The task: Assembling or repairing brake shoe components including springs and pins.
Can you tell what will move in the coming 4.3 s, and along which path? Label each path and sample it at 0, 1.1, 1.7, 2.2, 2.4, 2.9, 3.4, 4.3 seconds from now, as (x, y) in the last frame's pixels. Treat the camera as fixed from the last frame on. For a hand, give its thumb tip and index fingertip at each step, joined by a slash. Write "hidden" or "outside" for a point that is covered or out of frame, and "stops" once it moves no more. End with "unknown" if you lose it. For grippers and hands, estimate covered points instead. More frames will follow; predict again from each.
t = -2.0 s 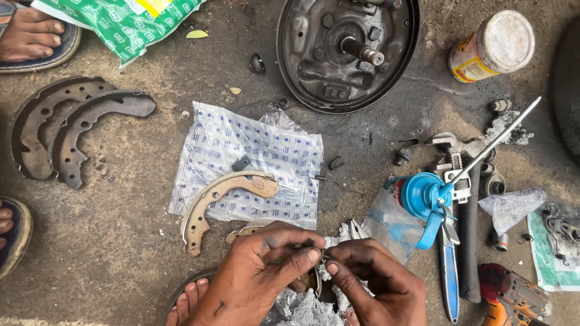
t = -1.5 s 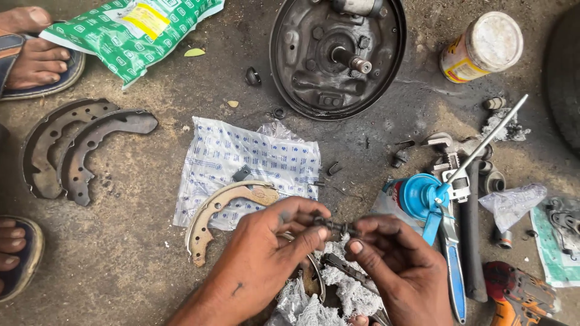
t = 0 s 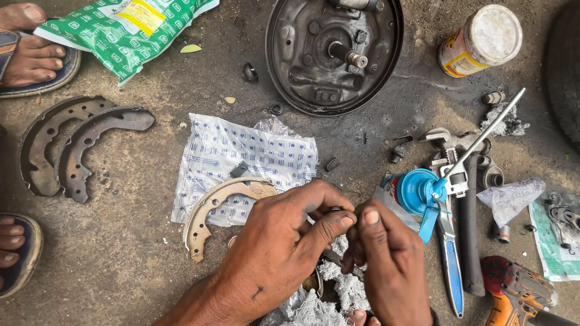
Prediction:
small dark adjuster screw: (339, 212) hidden (344, 226) (337, 230) (333, 235) (336, 235) (332, 240) (316, 234)
left hand: (351, 218)/(347, 216) (342, 226)/(334, 223) (336, 226)/(332, 228) (325, 225)/(324, 227) (324, 223)/(323, 225) (327, 229)/(324, 231) (317, 231)/(318, 231) (312, 226)/(292, 243)
right hand: (369, 211)/(352, 236) (356, 224)/(342, 240) (352, 231)/(337, 239) (359, 228)/(330, 245) (353, 231)/(328, 238) (337, 241)/(340, 232) (335, 255)/(324, 241) (373, 239)/(378, 213)

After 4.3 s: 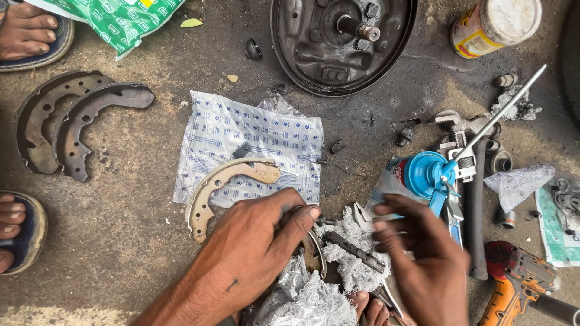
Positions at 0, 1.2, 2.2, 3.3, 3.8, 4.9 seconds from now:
small dark adjuster screw: (322, 220) hidden (319, 227) (342, 227) hidden hidden
white-grey cotton waste wad: (356, 258) (347, 232) (345, 252) (353, 245) (365, 229) (363, 234)
left hand: (318, 211)/(296, 228) (330, 240)/(319, 250) (304, 220)/(299, 235) (333, 223)/(316, 225) (371, 304)/(365, 278) (372, 324)/(364, 298)
right hand: (380, 225)/(386, 199) (338, 266)/(338, 251) (344, 279)/(347, 269) (350, 279)/(354, 268) (385, 232)/(388, 236) (389, 225)/(388, 225)

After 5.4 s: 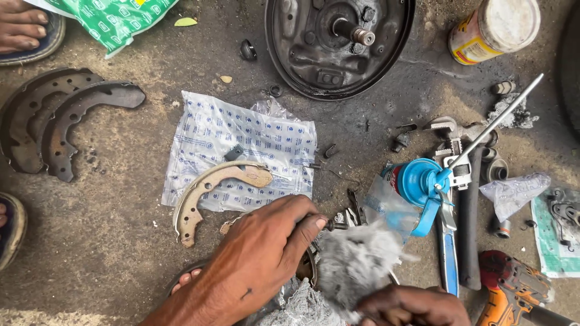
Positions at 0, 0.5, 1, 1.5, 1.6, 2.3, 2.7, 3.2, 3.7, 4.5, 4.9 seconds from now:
small dark adjuster screw: (333, 225) (334, 220) (334, 216) (334, 212) (335, 211) (391, 321) (307, 205) (344, 258) (305, 209) (382, 316) (304, 191)
white-grey cotton waste wad: (356, 261) (356, 219) (372, 245) (336, 251) (339, 252) (357, 228) (403, 248) (359, 230) (358, 241) (362, 237) (358, 254)
left hand: (320, 220)/(308, 226) (326, 270)/(339, 254) (316, 257)/(324, 238) (321, 216)/(317, 205) (324, 219)/(321, 203) (364, 322)/(375, 311) (303, 216)/(302, 203) (356, 277)/(359, 258) (301, 221)/(307, 205) (373, 314)/(386, 299) (298, 203)/(301, 183)
right hand: (375, 315)/(368, 304) (362, 245)/(365, 247) (412, 234)/(412, 237) (341, 316)/(340, 314) (339, 307)/(339, 301) (390, 224)/(396, 229) (430, 290)/(428, 286) (380, 234)/(384, 231) (428, 253)/(419, 252) (404, 219)/(407, 222) unknown

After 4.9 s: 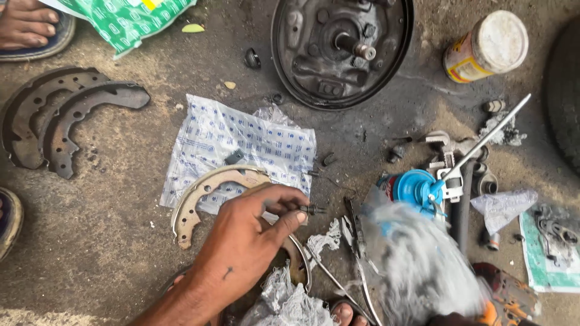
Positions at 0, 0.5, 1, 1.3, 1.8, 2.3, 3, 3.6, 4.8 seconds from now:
small dark adjuster screw: (310, 209) (366, 262) (344, 240) (366, 270) (342, 243) (359, 264) (372, 319) (339, 234) (361, 255)
white-grey cotton waste wad: (359, 275) (354, 297) (343, 281) (360, 281) (341, 281) (348, 291) (347, 241) (378, 281) (368, 291)
left hand: (305, 221)/(307, 202) (344, 267)/(348, 249) (335, 246)/(335, 234) (351, 277)/(355, 269) (331, 249)/(332, 234) (345, 264)/(346, 255) (362, 321)/(374, 309) (328, 243)/(333, 230) (346, 266)/(347, 246)

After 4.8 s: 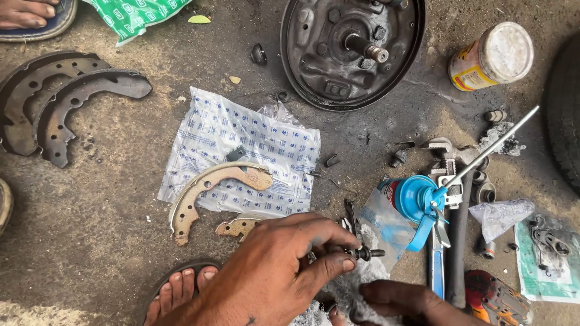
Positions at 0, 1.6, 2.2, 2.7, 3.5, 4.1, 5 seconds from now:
small dark adjuster screw: (362, 254) (365, 252) (334, 216) (371, 262) (316, 204) (361, 247) (398, 297)
white-grey cotton waste wad: (362, 290) (365, 270) (390, 266) (365, 227) (464, 287) (359, 270) (350, 218)
left hand: (348, 264)/(349, 244) (347, 269)/(357, 246) (322, 225)/(323, 207) (361, 277)/(369, 252) (307, 217)/(309, 204) (347, 254)/(350, 236) (379, 294)/(389, 275)
right hand: outside/(377, 300) (376, 272)/(377, 266) (404, 252)/(404, 245) (388, 253)/(390, 247) (432, 264)/(424, 247) (376, 266)/(376, 251) (403, 244)/(403, 237)

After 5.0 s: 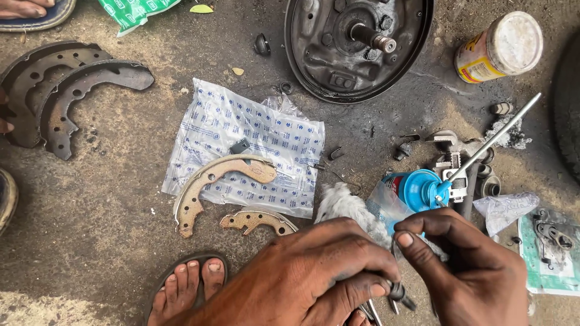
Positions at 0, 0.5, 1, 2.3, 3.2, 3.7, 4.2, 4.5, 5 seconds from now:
small dark adjuster screw: (398, 293) (309, 215) (334, 219) (315, 250) (299, 231) (300, 208) (322, 215) (327, 219) (332, 223)
white-grey cotton waste wad: (349, 213) (381, 261) hidden (449, 293) stops
steel pliers: (362, 291) (362, 291) (362, 291) (362, 291) (351, 250) (346, 252) (340, 255) (332, 242) (339, 241)
left hand: (378, 291)/(389, 271) (303, 216)/(306, 202) (315, 214)/(322, 209) (311, 247)/(309, 240) (293, 241)/(296, 223) (282, 217)/(292, 201) (300, 216)/(309, 209) (301, 219)/(314, 215) (304, 219)/(318, 226)
right hand: (403, 239)/(403, 231) (531, 268)/(527, 262) unknown

